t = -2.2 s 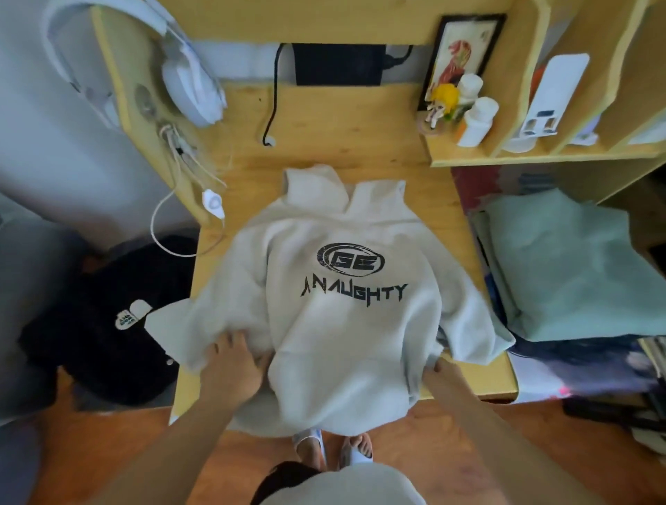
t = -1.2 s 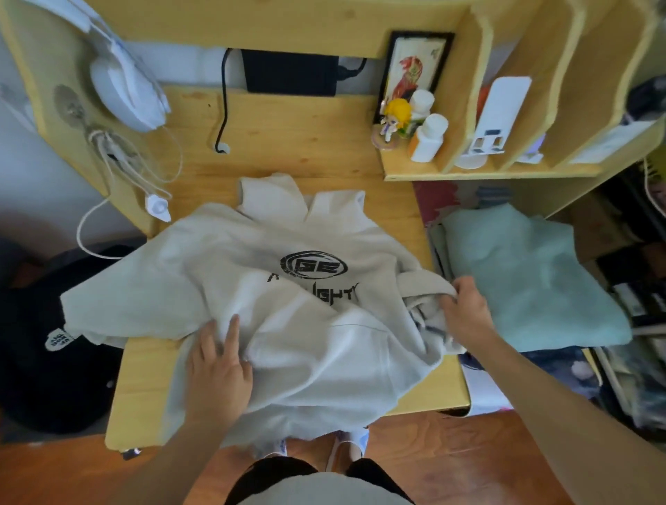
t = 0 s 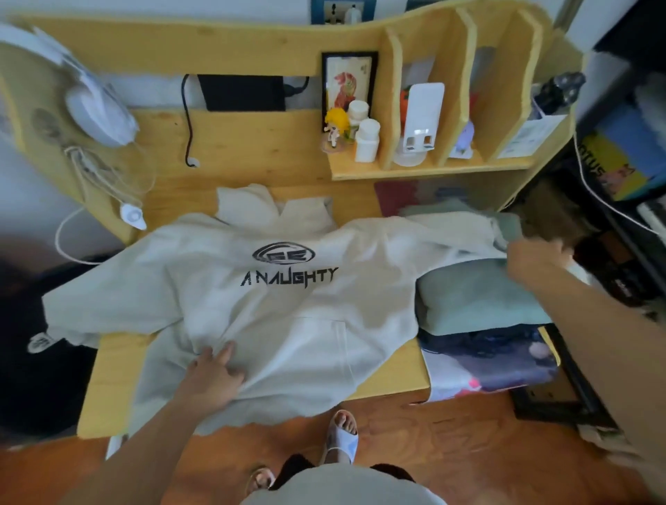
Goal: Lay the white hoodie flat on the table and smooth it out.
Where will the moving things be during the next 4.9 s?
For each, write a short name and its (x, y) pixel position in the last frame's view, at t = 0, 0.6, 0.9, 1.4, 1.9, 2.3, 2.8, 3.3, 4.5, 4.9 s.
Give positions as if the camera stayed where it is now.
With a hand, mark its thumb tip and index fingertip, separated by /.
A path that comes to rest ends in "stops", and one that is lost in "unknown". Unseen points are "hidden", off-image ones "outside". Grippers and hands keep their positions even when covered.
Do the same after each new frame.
white hoodie with black logo: (283, 298) (269, 311) (261, 318) (260, 323) (265, 349) (284, 327) (292, 303) (292, 273) (289, 272) (287, 265)
left hand: (236, 370)/(226, 342) (159, 384)/(166, 390) (142, 428)/(154, 419) (145, 410)/(150, 410) (157, 456)/(167, 448) (157, 421)/(160, 411) (194, 304)/(183, 280) (225, 212)/(219, 202) (244, 232)/(238, 213) (241, 232)/(233, 219)
right hand: (521, 260)/(520, 245) (354, 330)/(355, 325) (359, 365)/(351, 370) (372, 377)/(377, 351) (430, 403)/(436, 389) (399, 435)/(382, 400) (340, 274)/(347, 250) (318, 203)/(322, 190) (307, 233)/(313, 214) (309, 232)/(317, 218)

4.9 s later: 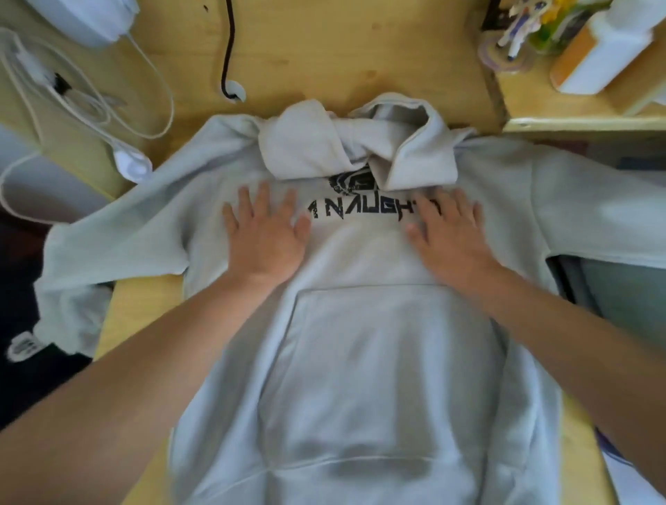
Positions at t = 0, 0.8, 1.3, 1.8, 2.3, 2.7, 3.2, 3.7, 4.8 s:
white hoodie with black logo: (369, 276) (371, 321) (370, 323) (375, 360) (389, 378) (389, 380) (355, 330) (350, 318) (352, 336)
left hand: (301, 218)/(288, 194) outside/(177, 495) outside outside outside outside (44, 377)/(56, 382) outside (135, 497)/(142, 425)
right hand: (412, 226)/(421, 201) outside outside outside outside outside (254, 357)/(236, 310) (254, 350)/(241, 307) (386, 382)/(373, 328)

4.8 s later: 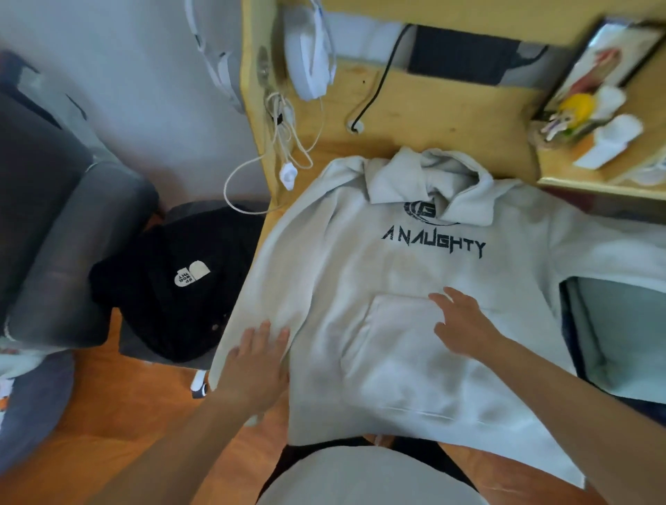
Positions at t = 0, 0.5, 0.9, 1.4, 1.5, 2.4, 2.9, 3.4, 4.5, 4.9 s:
white hoodie with black logo: (421, 292) (437, 270) (447, 254) (434, 293) (431, 291) (445, 294) (480, 279) (520, 281) (509, 318) (516, 320)
left hand: (282, 364)/(281, 327) (401, 180)/(379, 170) (396, 212)/(402, 209) (405, 321)/(412, 301) (393, 337)/(406, 322) (471, 247)/(487, 265) (469, 251)/(495, 216) (530, 195)/(491, 165) (507, 318)/(495, 288) (462, 255)/(460, 279)
right hand: (440, 322)/(432, 292) (474, 193)/(493, 177) (496, 243)/(496, 231) (487, 292)/(500, 287) (461, 316)/(492, 308) (449, 303)/(458, 267) (653, 100)/(615, 110) outside/(642, 97) (663, 112)/(628, 111) outside

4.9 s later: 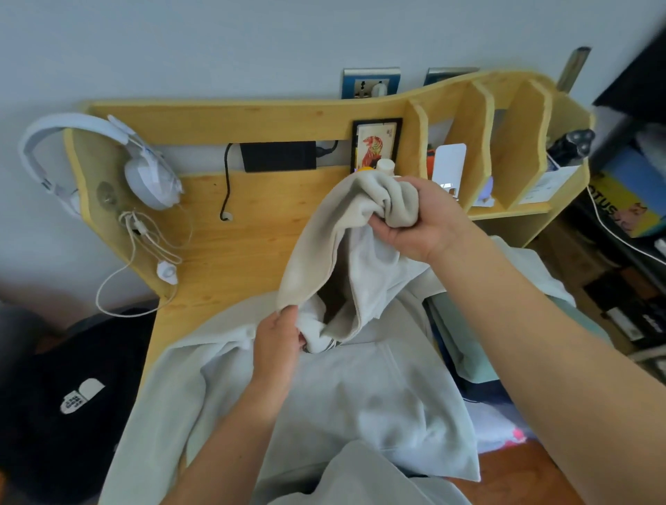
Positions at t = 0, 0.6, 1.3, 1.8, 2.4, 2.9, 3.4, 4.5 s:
white hoodie with black logo: (338, 349) (328, 351) (325, 349) (334, 342) (348, 336) (344, 331) (349, 341) (350, 335)
left hand: (296, 307)/(303, 326) (318, 208)/(320, 186) (315, 155)/(328, 125) (379, 229)/(334, 166) (374, 223)/(371, 201) (318, 126)/(321, 136) (357, 164)/(354, 175) (357, 126)/(366, 147)
right hand: (385, 185)/(375, 182) (369, 227)/(368, 208) (387, 170)/(381, 154) (394, 143)/(376, 129) (416, 161)/(398, 153) (456, 151)/(448, 146) (405, 159)/(388, 170) (360, 185)/(370, 163)

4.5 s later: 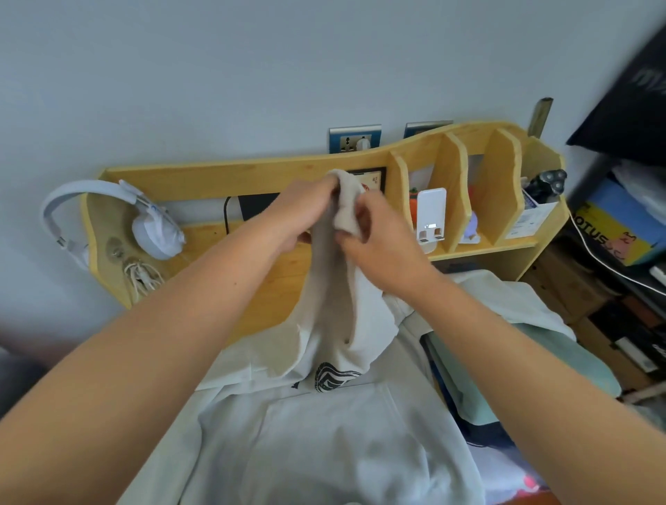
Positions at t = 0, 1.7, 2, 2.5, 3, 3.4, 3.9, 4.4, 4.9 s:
white hoodie with black logo: (335, 380) (350, 388) (335, 411) (332, 415) (334, 417) (333, 416) (336, 420) (333, 414) (328, 418)
left hand: (335, 185)/(344, 201) (337, 364)/(333, 351) (331, 367)/(335, 360) (318, 367)/(328, 359) (317, 365)/(323, 365) (314, 375)/(324, 372) (341, 415)/(345, 399) (328, 388)/(329, 379) (305, 413)/(311, 399)
right hand: (339, 237)/(347, 217) (396, 255)/(402, 231) (362, 352)/(360, 332) (365, 372)/(355, 374) (345, 390)/(329, 374) (372, 365)/(359, 359) (329, 391)/(330, 372) (366, 354)/(367, 328) (348, 390)/(344, 377)

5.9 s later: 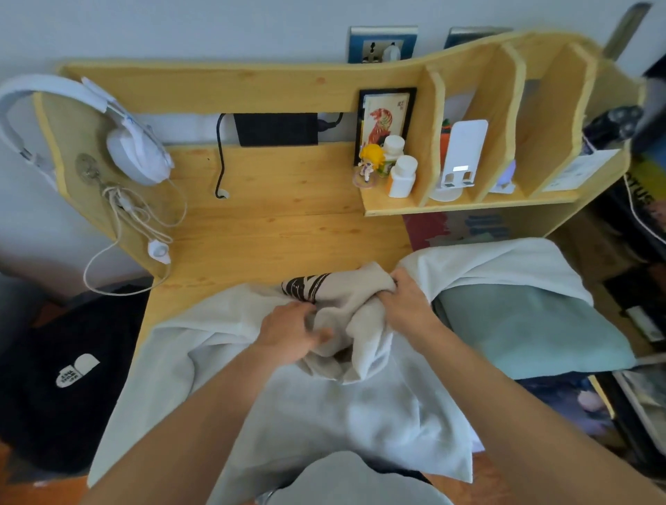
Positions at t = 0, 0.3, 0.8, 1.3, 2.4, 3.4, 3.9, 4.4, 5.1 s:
white hoodie with black logo: (335, 370) (335, 369) (327, 350) (329, 362) (322, 369) (316, 375) (313, 318) (322, 312) (319, 305)
left hand: (336, 330)/(319, 313) (282, 279)/(282, 291) (233, 229)/(244, 219) (283, 310)/(296, 290) (268, 288)/(284, 315) (230, 291)/(231, 285) (283, 303)/(275, 286) (291, 279)/(287, 264) (267, 231)/(260, 213)
right hand: (381, 286)/(380, 283) (383, 322)/(369, 295) (441, 223)/(437, 202) (421, 241)/(396, 228) (390, 323)/(392, 306) (389, 279)/(412, 292) (340, 280)/(345, 254) (353, 231)/(366, 217) (328, 230)/(331, 221)

